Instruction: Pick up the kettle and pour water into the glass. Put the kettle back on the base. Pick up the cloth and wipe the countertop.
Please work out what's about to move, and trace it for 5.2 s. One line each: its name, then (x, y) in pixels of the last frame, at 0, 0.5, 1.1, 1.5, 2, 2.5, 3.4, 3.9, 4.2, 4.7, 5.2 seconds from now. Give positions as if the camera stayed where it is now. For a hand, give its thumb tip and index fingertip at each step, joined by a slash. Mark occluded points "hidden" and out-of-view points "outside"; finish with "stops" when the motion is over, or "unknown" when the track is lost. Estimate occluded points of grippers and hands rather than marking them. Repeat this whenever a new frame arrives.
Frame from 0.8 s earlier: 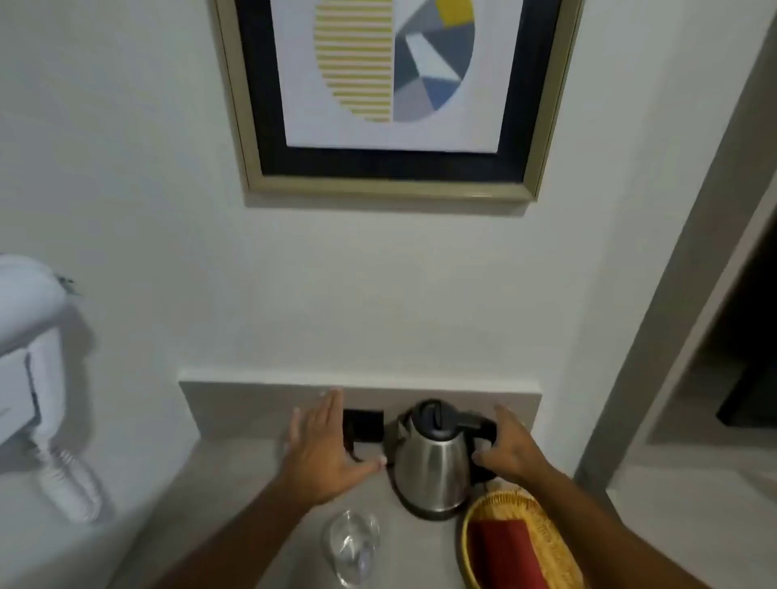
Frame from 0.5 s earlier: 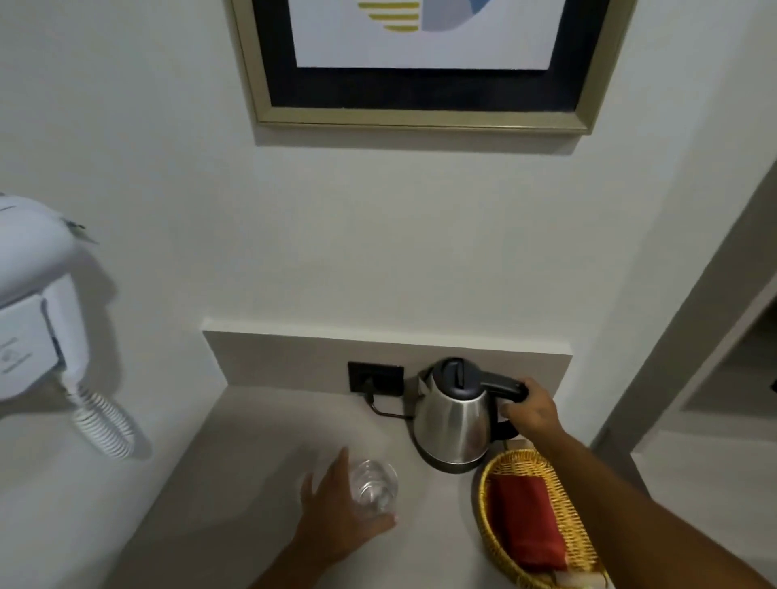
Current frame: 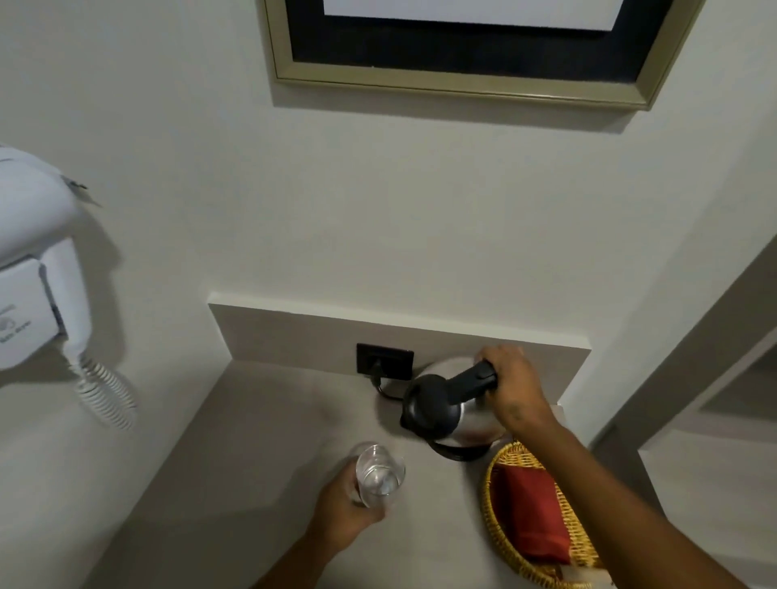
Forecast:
stainless steel electric kettle: (452, 404) (436, 372) (425, 358) (426, 357) (432, 389) (457, 394) (466, 399) stops
clear drinking glass: (378, 475) (379, 477) (381, 476) (380, 475) (381, 476) (379, 476) (378, 476) (378, 476) (382, 474) (303, 470) (285, 468)
red cloth: (532, 512) (532, 512) (532, 512) (532, 512) (532, 512) (532, 512) (532, 507) (533, 501) (484, 475) (385, 462) (392, 456)
left hand: (385, 514)/(381, 460) (384, 522)/(377, 466) (385, 522)/(376, 464) (387, 524)/(379, 464) (384, 523)/(375, 467) (387, 524)/(378, 471) (389, 517)/(368, 456) (390, 525)/(361, 451) (401, 512)/(386, 459) (329, 494)/(302, 454) (309, 495)/(284, 448)
right hand: (483, 381)/(476, 377) (441, 380)/(436, 375) (435, 365)/(422, 366) (434, 360)/(423, 363) (453, 373)/(449, 373) (512, 380)/(507, 372) (494, 483)/(524, 466) (510, 493)/(527, 468) (468, 474)/(493, 448) (353, 460)/(373, 439) (364, 459)/(379, 434)

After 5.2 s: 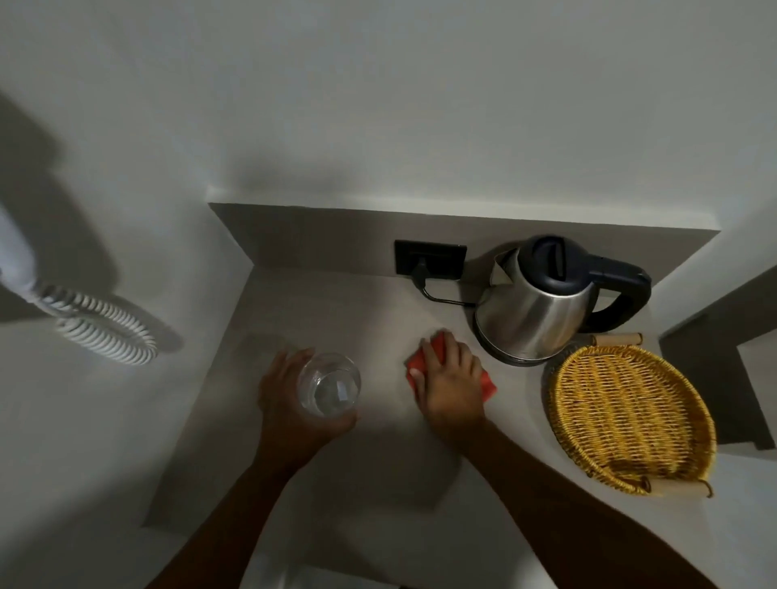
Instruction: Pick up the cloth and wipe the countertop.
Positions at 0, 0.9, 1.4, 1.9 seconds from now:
clear drinking glass: (329, 386) (354, 376) (430, 380) (431, 384)
red cloth: (449, 370) (431, 440) (505, 422) (596, 390)
left hand: (360, 414)/(325, 364) (378, 407)/(342, 357) (453, 417)/(425, 356) (450, 420)/(431, 367)
right hand: (414, 369)/(428, 341) (393, 474)/(398, 431) (462, 421)/(473, 385) (552, 383)/(584, 363)

